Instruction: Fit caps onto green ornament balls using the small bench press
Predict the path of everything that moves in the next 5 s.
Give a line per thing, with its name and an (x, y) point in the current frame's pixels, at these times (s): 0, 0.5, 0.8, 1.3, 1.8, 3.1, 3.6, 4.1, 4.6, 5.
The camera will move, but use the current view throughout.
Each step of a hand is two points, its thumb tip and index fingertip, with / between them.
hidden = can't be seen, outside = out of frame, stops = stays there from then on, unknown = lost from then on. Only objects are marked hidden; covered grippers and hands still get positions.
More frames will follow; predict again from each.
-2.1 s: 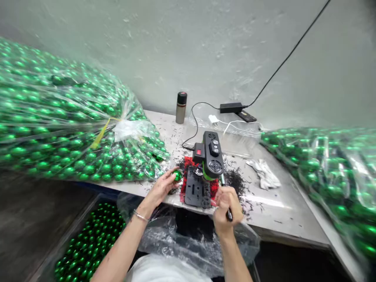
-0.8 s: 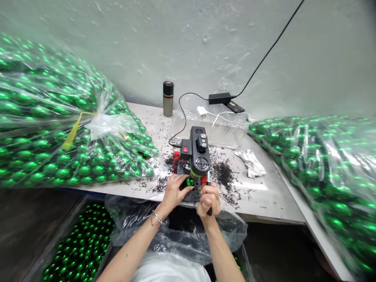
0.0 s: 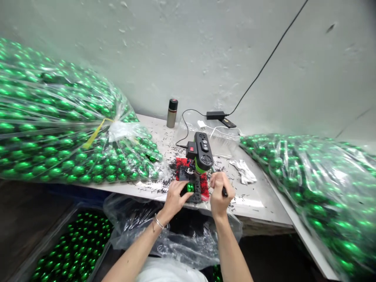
black press lever handle: (223, 189) (218, 195) (217, 196) (217, 197) (216, 196) (207, 199) (220, 195) (217, 197) stops
green ornament ball: hidden hidden (158, 158) (175, 179) (188, 184) (191, 184) (188, 197) hidden hidden hidden
green ornament ball: hidden hidden hidden hidden hidden hidden hidden hidden (177, 174) (189, 183)
left hand: (192, 194)/(190, 184) (155, 160)/(157, 158) (162, 161)/(160, 154) (173, 177)/(177, 171) (188, 188)/(188, 180) (193, 187)/(192, 180) (192, 205)/(191, 188) (161, 160)/(160, 162) (178, 173)/(178, 168) (190, 185)/(190, 178)
right hand: (217, 177)/(212, 187) (214, 182)/(209, 193) (214, 184)/(208, 193) (213, 185)/(207, 193) (212, 184)/(206, 194) (206, 195)/(200, 198) (215, 182)/(210, 193) (213, 185)/(207, 194) stops

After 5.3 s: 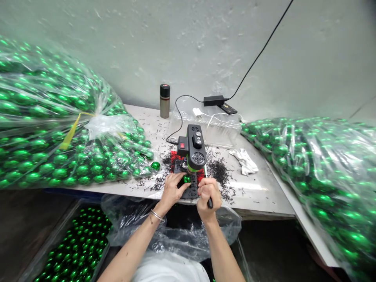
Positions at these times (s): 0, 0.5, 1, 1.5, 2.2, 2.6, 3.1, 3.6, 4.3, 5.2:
black press lever handle: (210, 198) (206, 199) (202, 199) (213, 194) (211, 197) (211, 198) (210, 198) (206, 200) (212, 196) (210, 197)
green ornament ball: (186, 179) (187, 179) (187, 179) (179, 206) hidden hidden hidden hidden hidden hidden
green ornament ball: (155, 165) (155, 165) (155, 165) (155, 165) (168, 170) (183, 176) (186, 179) (187, 179) (182, 202) hidden
left hand: (188, 181)/(188, 174) (189, 182)/(187, 175) (189, 181)/(188, 174) (177, 192)/(170, 174) (168, 170)/(169, 163) (184, 179)/(184, 172) (187, 181)/(186, 174) (188, 182)/(187, 175) (185, 209)/(184, 193) (161, 162)/(161, 156)
right hand: (205, 187)/(198, 195) (204, 193)/(196, 196) (199, 192)/(194, 196) (209, 179)/(203, 190) (206, 183)/(201, 196) (205, 185)/(200, 194) (204, 186)/(200, 195) (204, 193)/(197, 197) (208, 183)/(203, 195) (205, 184)/(200, 195)

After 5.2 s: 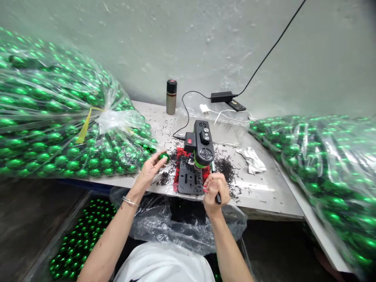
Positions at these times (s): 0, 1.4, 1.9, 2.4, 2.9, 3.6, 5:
green ornament ball: (164, 157) (192, 176) (193, 176) (182, 204) hidden hidden hidden
green ornament ball: hidden hidden hidden hidden hidden (182, 173) (193, 175)
left hand: (167, 158)/(167, 152) (194, 178)/(193, 172) (194, 178)/(193, 171) (174, 175)/(174, 167) (159, 150)/(160, 147) (185, 172)/(184, 166) (194, 178)/(192, 171)
right hand: (212, 181)/(207, 191) (209, 189)/(203, 193) (209, 187)/(204, 193) (214, 179)/(208, 190) (214, 180)/(207, 192) (213, 181)/(208, 191) (210, 189)/(203, 193)

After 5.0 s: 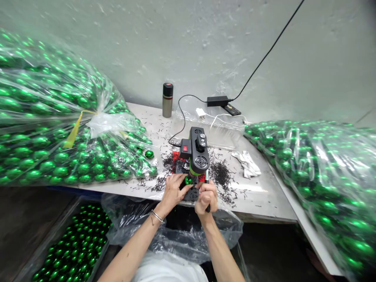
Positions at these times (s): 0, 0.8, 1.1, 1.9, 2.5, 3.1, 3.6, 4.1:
black press lever handle: (207, 203) (214, 201) (213, 201) (213, 202) (219, 198) (221, 197) (209, 203) (202, 201)
green ornament ball: (189, 180) (182, 217) hidden hidden hidden hidden hidden hidden
green ornament ball: (149, 154) (149, 154) (153, 154) (167, 181) (173, 181) (186, 180) stops
left hand: (190, 183)/(188, 176) (156, 162)/(157, 157) (156, 155)/(154, 155) (166, 173)/(170, 173) (175, 179)/(173, 175) (188, 183)/(187, 175) stops
right hand: (206, 196)/(199, 199) (210, 188)/(203, 199) (210, 188)/(203, 199) (208, 189)/(202, 200) (212, 183)/(206, 195) (213, 181)/(207, 193) (205, 195)/(199, 200) (201, 197)/(196, 200)

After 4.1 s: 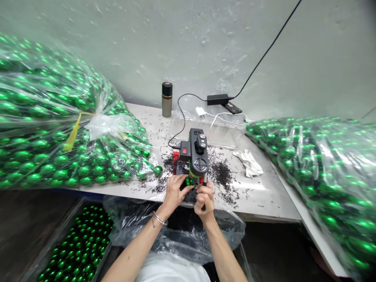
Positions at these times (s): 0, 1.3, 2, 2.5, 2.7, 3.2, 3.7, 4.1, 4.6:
black press lever handle: (204, 203) (216, 204) (216, 204) (223, 198) (221, 200) (212, 206) (209, 205) (213, 206) (219, 201)
green ornament ball: (158, 171) (159, 164) (158, 164) (183, 177) (187, 180) (189, 181) (190, 181) (189, 181) (177, 236)
left hand: (191, 184)/(190, 177) (159, 167)/(156, 170) (161, 163)/(161, 157) (186, 179)/(183, 173) (188, 183)/(186, 175) (191, 185)/(190, 176) (191, 185)/(190, 176) (191, 183)/(190, 176) (161, 174)/(163, 167)
right hand: (203, 198)/(198, 202) (211, 189)/(205, 201) (212, 189)/(204, 200) (215, 182)/(209, 195) (215, 184)/(208, 197) (208, 194)/(202, 201) (207, 198)/(200, 200) (211, 193)/(203, 201) (214, 186)/(206, 198)

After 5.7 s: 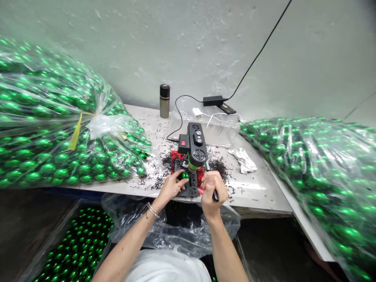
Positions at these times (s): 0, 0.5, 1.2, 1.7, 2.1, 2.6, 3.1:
black press lever handle: (214, 192) (208, 197) (203, 198) (216, 192) (212, 193) stops
green ornament ball: (184, 175) (188, 177) (187, 178) (182, 197) (178, 221) hidden hidden
green ornament ball: hidden hidden hidden hidden hidden (166, 168) (172, 177)
left hand: (188, 179)/(186, 172) (188, 180)/(188, 174) (188, 181)/(188, 174) (183, 196)/(179, 180) (146, 158)/(148, 155) (166, 166)/(168, 163) (176, 176)/(175, 170)
right hand: (209, 178)/(203, 189) (205, 186)/(199, 194) (201, 190)/(195, 194) (211, 175)/(205, 187) (208, 179)/(202, 190) (207, 180)/(201, 193) (206, 181)/(201, 193)

